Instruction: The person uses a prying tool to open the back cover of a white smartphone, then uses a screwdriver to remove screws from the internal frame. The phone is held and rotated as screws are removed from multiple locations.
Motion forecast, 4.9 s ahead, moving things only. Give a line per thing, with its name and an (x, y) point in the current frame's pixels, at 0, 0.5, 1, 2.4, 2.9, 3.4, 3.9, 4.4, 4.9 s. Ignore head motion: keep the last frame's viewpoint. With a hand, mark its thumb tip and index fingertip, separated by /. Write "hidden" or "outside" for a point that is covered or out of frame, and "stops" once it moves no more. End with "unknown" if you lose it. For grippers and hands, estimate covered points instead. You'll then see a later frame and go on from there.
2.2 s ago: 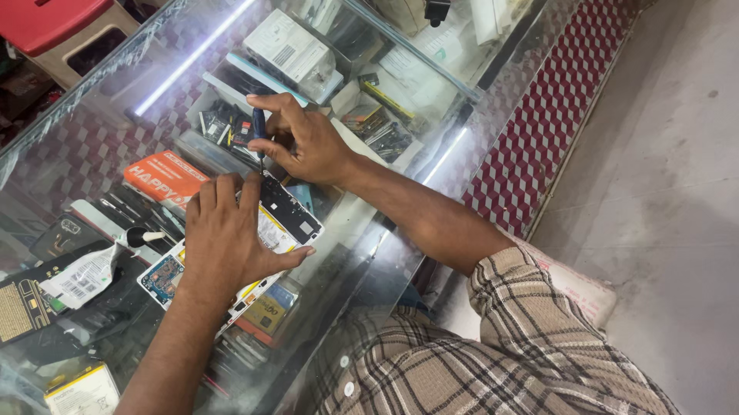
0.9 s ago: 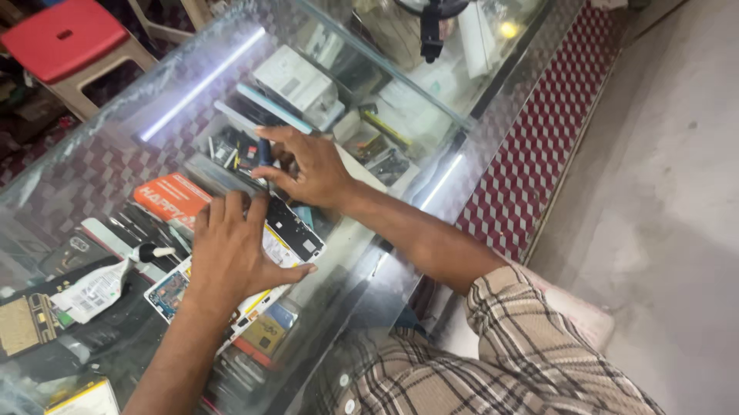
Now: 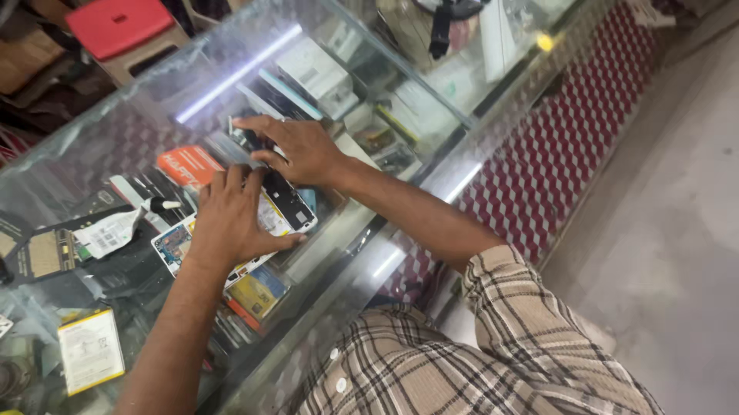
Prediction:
blue-handled precision screwdriver: (254, 145) (251, 147) (256, 153) (252, 157) (248, 163) (259, 153) (266, 150) (259, 154) (264, 147)
left hand: (304, 241)/(261, 168) (306, 240)/(258, 174) (307, 247)/(259, 176) (304, 247)/(261, 177) (303, 246)/(260, 175) (309, 253)/(263, 183) (312, 254)/(265, 183) (306, 252)/(262, 181) (308, 249)/(262, 180)
right hand: (252, 158)/(238, 120) (251, 161)/(232, 122) (255, 174)/(245, 127) (249, 170)/(239, 127) (250, 183)/(231, 138) (259, 172)/(248, 125) (263, 169)/(257, 122) (262, 171)/(247, 127) (266, 165)/(254, 117)

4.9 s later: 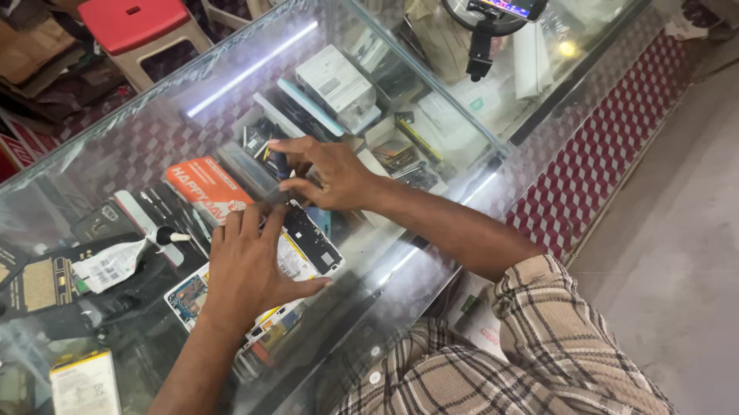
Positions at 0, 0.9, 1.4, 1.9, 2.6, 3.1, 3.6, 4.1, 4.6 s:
blue-handled precision screwdriver: (283, 171) (288, 182) (284, 181) (286, 179) (293, 180) (326, 139) (302, 166) (291, 160) (305, 152)
right hand: (283, 190)/(274, 139) (284, 196)/(267, 158) (283, 197)/(265, 152) (284, 201)/(269, 152) (292, 195)/(283, 154) (322, 147)/(332, 100) (301, 178)/(292, 128) (285, 177)/(283, 121) (300, 166)/(298, 113)

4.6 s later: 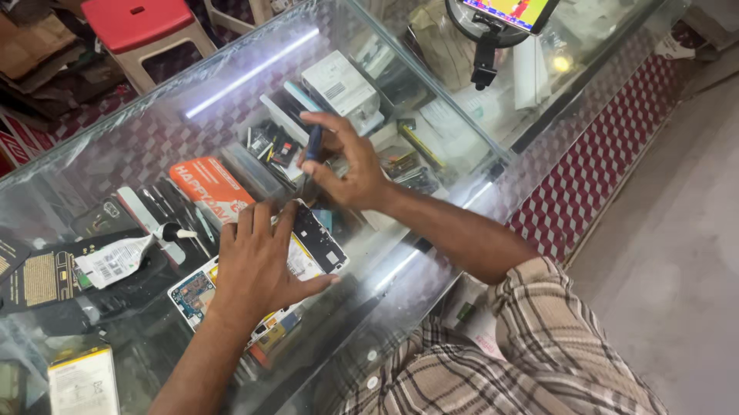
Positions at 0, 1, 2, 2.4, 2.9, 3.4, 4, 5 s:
blue-handled precision screwdriver: (312, 152) (305, 169) (308, 156) (309, 151) (303, 162) (299, 167) (293, 154) (306, 141)
right hand: (307, 166)/(307, 113) (299, 184)/(289, 143) (303, 172)/(314, 108) (306, 168)/(306, 113) (301, 179)/(295, 124) (296, 184)/(292, 123) (288, 175)/(293, 109) (300, 157)/(305, 102)

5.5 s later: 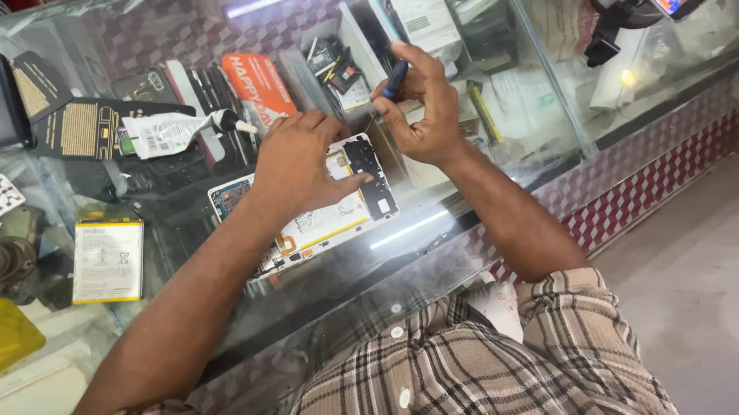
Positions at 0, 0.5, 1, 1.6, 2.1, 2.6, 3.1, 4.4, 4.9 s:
blue-handled precision screwdriver: (391, 89) (387, 98) (384, 105) (366, 117) (362, 112) (356, 118) (350, 115) (344, 115) (362, 107)
right hand: (377, 99)/(402, 44) (375, 108)/(396, 60) (370, 118)/(391, 73) (352, 136)/(369, 85) (346, 135)/(361, 79) (350, 133)/(360, 94) (338, 134)/(347, 85) (336, 134)/(349, 86) (346, 126)/(366, 80)

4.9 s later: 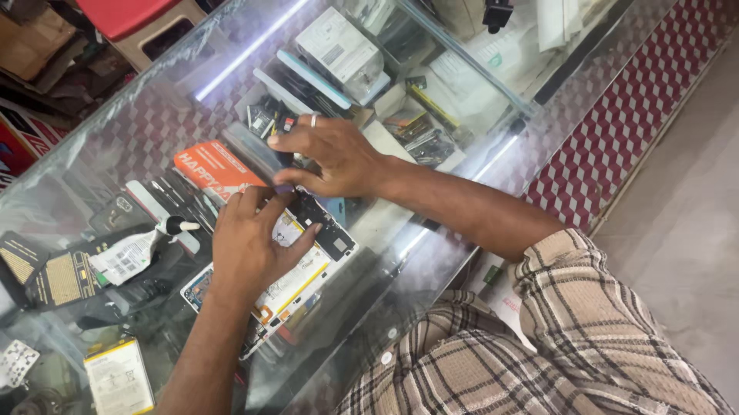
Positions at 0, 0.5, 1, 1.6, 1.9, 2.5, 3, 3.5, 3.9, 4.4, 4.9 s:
blue-handled precision screwdriver: (284, 164) (274, 174) (282, 147) (291, 129) (289, 125) (290, 133) (288, 159) (313, 103) (313, 113) (309, 120) (307, 142)
left hand: (316, 229)/(293, 194) (316, 228)/(291, 195) (317, 230)/(292, 191) (316, 229)/(292, 195) (317, 231)/(294, 195) (321, 230)/(299, 195) (320, 227)/(294, 188) (329, 231)/(297, 192) (339, 249)/(288, 183) stops
right hand: (281, 183)/(273, 143) (280, 190)/(262, 156) (288, 165)/(271, 113) (283, 139)/(286, 95) (278, 137)/(282, 94) (280, 150)/(279, 99) (280, 161)/(273, 124) (312, 111)/(299, 74) (314, 120)/(305, 75) (302, 128)/(292, 84) (303, 157)/(294, 113)

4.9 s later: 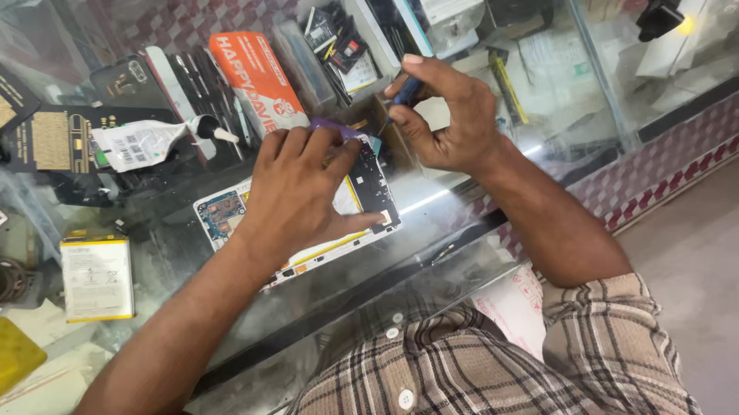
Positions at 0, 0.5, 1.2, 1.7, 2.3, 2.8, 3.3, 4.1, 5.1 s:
blue-handled precision screwdriver: (403, 97) (394, 104) (381, 101) (379, 100) (365, 99) (367, 108) (431, 51) (395, 82) (375, 82)
left hand: (380, 223)/(353, 143) (380, 221)/(351, 140) (374, 214)/(344, 138) (373, 212)/(347, 137) (374, 210)/(353, 139) (372, 212)/(354, 144) (376, 207)/(351, 133) (370, 207)/(356, 141) (386, 251)/(354, 133)
right hand: (386, 110)/(409, 58) (378, 114)/(402, 64) (362, 107)/(374, 52) (363, 111)/(373, 59) (347, 121)/(352, 66) (351, 127)/(358, 63) (413, 64)/outside (379, 100)/(385, 34) (362, 106)/(365, 35)

